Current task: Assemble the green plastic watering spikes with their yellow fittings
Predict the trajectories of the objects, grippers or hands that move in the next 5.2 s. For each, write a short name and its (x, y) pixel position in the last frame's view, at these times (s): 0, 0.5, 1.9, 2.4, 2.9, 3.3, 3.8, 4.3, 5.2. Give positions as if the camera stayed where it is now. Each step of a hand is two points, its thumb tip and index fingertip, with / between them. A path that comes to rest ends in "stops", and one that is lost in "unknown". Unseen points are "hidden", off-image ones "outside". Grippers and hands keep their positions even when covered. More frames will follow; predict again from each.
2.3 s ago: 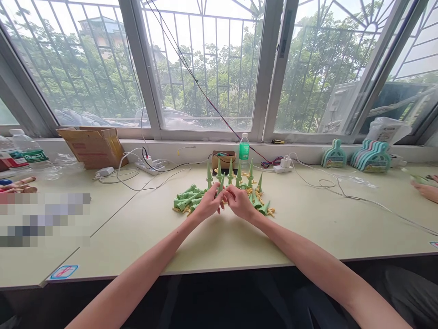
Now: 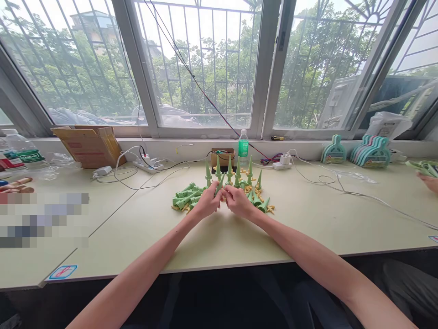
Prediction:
left hand: (225, 191)/(223, 189) (225, 192)/(223, 191) (222, 194)/(223, 194) (225, 190)/(225, 190) (223, 185)/(223, 186) (224, 187)/(223, 188) (224, 185)/(222, 187) (222, 183)/(221, 188) (222, 181)/(225, 182)
right hand: (223, 191)/(226, 200) (223, 192)/(226, 200) (224, 193)/(225, 203) (225, 186)/(229, 200) (223, 188)/(227, 197) (225, 187)/(226, 200) (223, 186)/(225, 199) (223, 189)/(225, 197) (228, 183)/(229, 193)

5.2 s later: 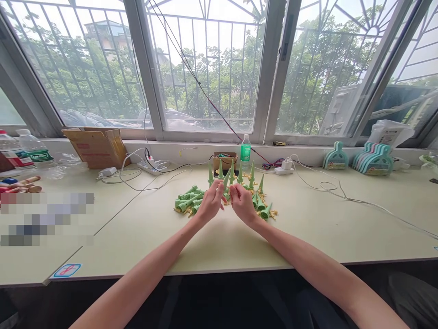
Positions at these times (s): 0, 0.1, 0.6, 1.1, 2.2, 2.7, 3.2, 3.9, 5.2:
green plastic watering spike: (225, 183) (225, 185) (221, 189) (223, 190) (227, 196) (225, 200) (225, 200) (224, 202) (223, 199)
left hand: (225, 185)/(228, 185) (223, 183)/(227, 186) (221, 183)/(222, 191) (225, 184)/(224, 191) (225, 188)/(226, 189) (228, 191)/(228, 190) (228, 190)/(228, 193) (227, 190)/(225, 199) (224, 187)/(225, 192)
right hand: (231, 186)/(232, 197) (232, 186)/(231, 195) (229, 189)/(230, 198) (230, 189)/(233, 198) (230, 189)/(233, 199) (228, 191)/(229, 201) (228, 190)/(229, 201) (227, 193)/(229, 204) (225, 193)/(229, 203)

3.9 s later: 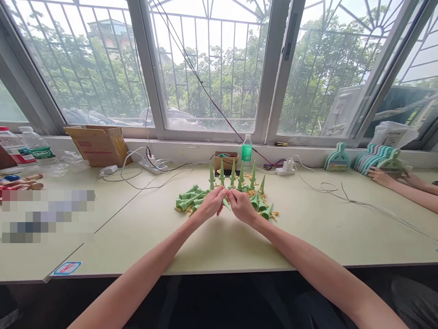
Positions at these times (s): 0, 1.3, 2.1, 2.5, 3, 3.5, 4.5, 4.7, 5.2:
right hand: (228, 193)/(230, 203) (226, 192)/(230, 203) (225, 193)/(229, 203) (225, 194)/(227, 205) (225, 194)/(224, 206) (224, 194)/(224, 206) (226, 202)/(231, 209) stops

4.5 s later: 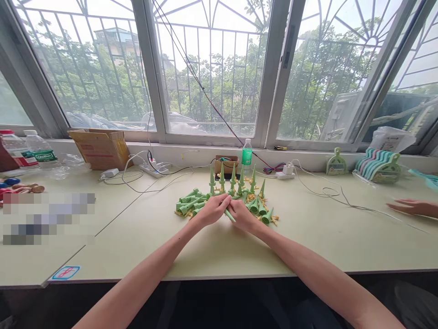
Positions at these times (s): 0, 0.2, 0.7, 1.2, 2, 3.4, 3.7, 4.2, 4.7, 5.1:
green plastic watering spike: (228, 213) (228, 213) (227, 213) (228, 215) (228, 214) (229, 218) (227, 219) (226, 225) stops

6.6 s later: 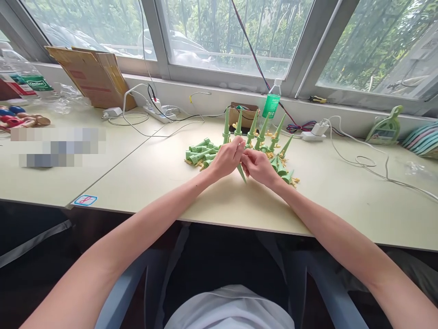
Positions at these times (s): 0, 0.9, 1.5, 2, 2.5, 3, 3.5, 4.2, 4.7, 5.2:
green plastic watering spike: (240, 168) (243, 150) (244, 149) (248, 144) (247, 147) (248, 153) stops
left hand: (246, 142)/(244, 149) (248, 149)/(247, 146) (243, 137)/(243, 161) (251, 151)/(245, 155) (244, 137)/(240, 159) (249, 143)/(244, 163) (253, 148)/(247, 148) (242, 138)/(246, 165) (250, 152)/(246, 155) (245, 156)/(249, 154)
right hand: (240, 153)/(244, 165) (252, 140)/(255, 160) (254, 144)/(254, 161) (254, 143)/(256, 162) (255, 142)/(255, 157) (253, 144)/(255, 160) (253, 142)/(254, 159) (255, 143)/(254, 159) (253, 143)/(251, 160) (250, 143)/(252, 160)

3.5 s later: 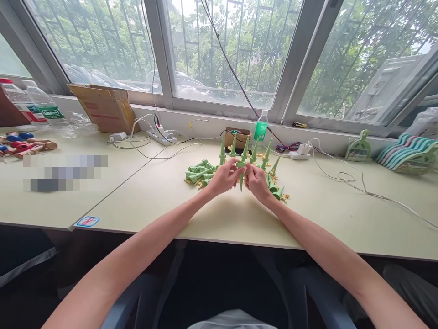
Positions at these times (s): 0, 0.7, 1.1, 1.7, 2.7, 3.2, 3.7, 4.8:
left hand: (247, 169)/(242, 168) (238, 160)/(241, 183) (244, 172)/(241, 174) (241, 175)/(244, 173) (245, 171)/(239, 168) (244, 169)/(240, 166) (244, 166)/(242, 161) (242, 166)/(244, 163)

